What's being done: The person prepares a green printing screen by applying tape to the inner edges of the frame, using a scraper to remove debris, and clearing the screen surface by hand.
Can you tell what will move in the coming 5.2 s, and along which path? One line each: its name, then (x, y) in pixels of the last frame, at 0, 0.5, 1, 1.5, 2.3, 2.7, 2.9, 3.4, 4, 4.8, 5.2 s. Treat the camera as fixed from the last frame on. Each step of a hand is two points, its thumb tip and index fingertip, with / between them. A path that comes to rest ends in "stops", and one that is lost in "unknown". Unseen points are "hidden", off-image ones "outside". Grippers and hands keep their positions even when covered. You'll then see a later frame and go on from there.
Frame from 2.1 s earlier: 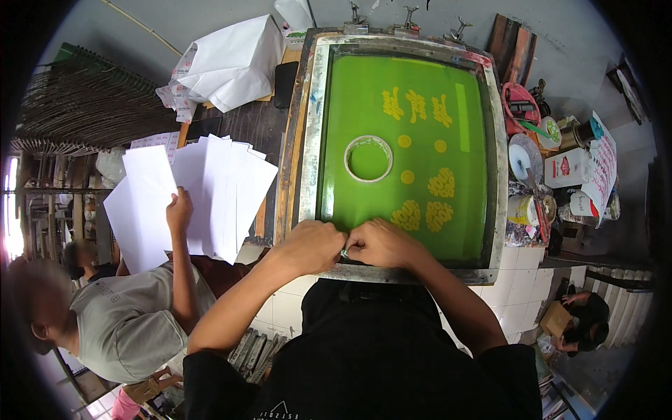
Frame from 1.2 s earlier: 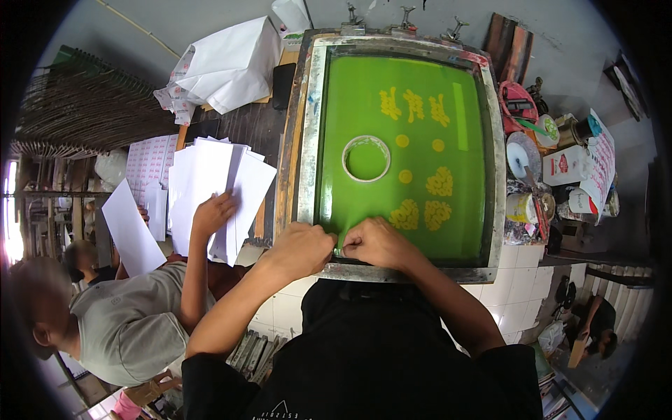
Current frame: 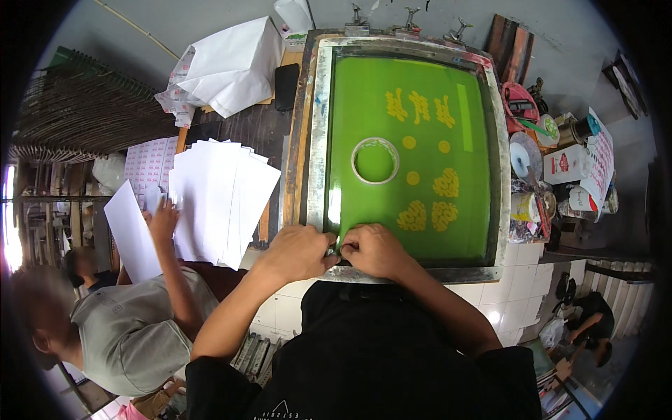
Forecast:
left hand: (331, 258)/(328, 248) (331, 255)/(328, 250) (326, 254)/(327, 245) (317, 273)/(323, 256) (320, 283)/(326, 257) (317, 281)/(314, 249) (317, 284)/(310, 245) (321, 282)/(311, 241) (320, 283)/(311, 246) (379, 292)/(365, 259) (467, 285)/(467, 265)
right hand: (346, 249)/(347, 250) (347, 254)/(348, 251) (339, 254)/(342, 249) (345, 251)/(342, 249) (343, 252)/(344, 249) (338, 265)/(346, 257) (346, 282)/(346, 256) (347, 287)/(333, 263) (343, 285)/(343, 250) (497, 274)/(508, 247) (482, 281)/(496, 254)

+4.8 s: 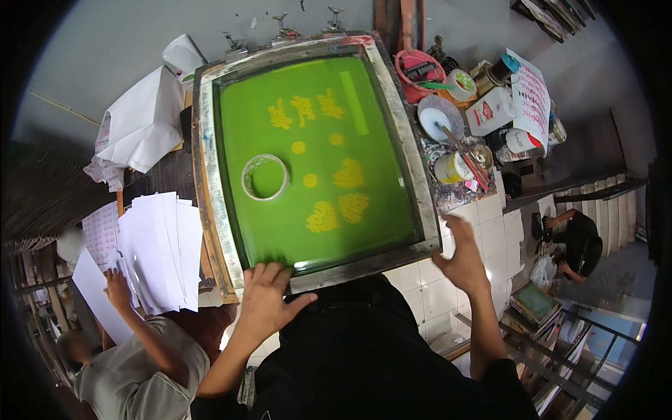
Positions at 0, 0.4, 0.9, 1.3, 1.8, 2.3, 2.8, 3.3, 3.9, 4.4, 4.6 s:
strip of clear tape: (289, 54) (289, 54) (289, 54) (289, 54) (289, 54) (289, 54) (289, 59) (285, 58) (281, 55) (323, 35) (311, 20)
left hand: (314, 298)/(292, 271) (409, 266)/(402, 246) (410, 262)/(412, 228) (282, 295)/(275, 274) (278, 302)/(279, 278) (211, 123)/(205, 112) (211, 70)/(221, 90) (212, 78)/(215, 90) (217, 57)/(219, 65) outside outside
right hand: (436, 246)/(439, 216) (425, 257)/(432, 225) (427, 256)/(434, 222) (409, 253)/(403, 245) (408, 258)/(399, 234) (271, 92)/(268, 70) (231, 80)/(231, 75) (225, 78)/(224, 74) (319, 41)/(315, 33) (362, 48)/(352, 40) (365, 37)/(362, 34)

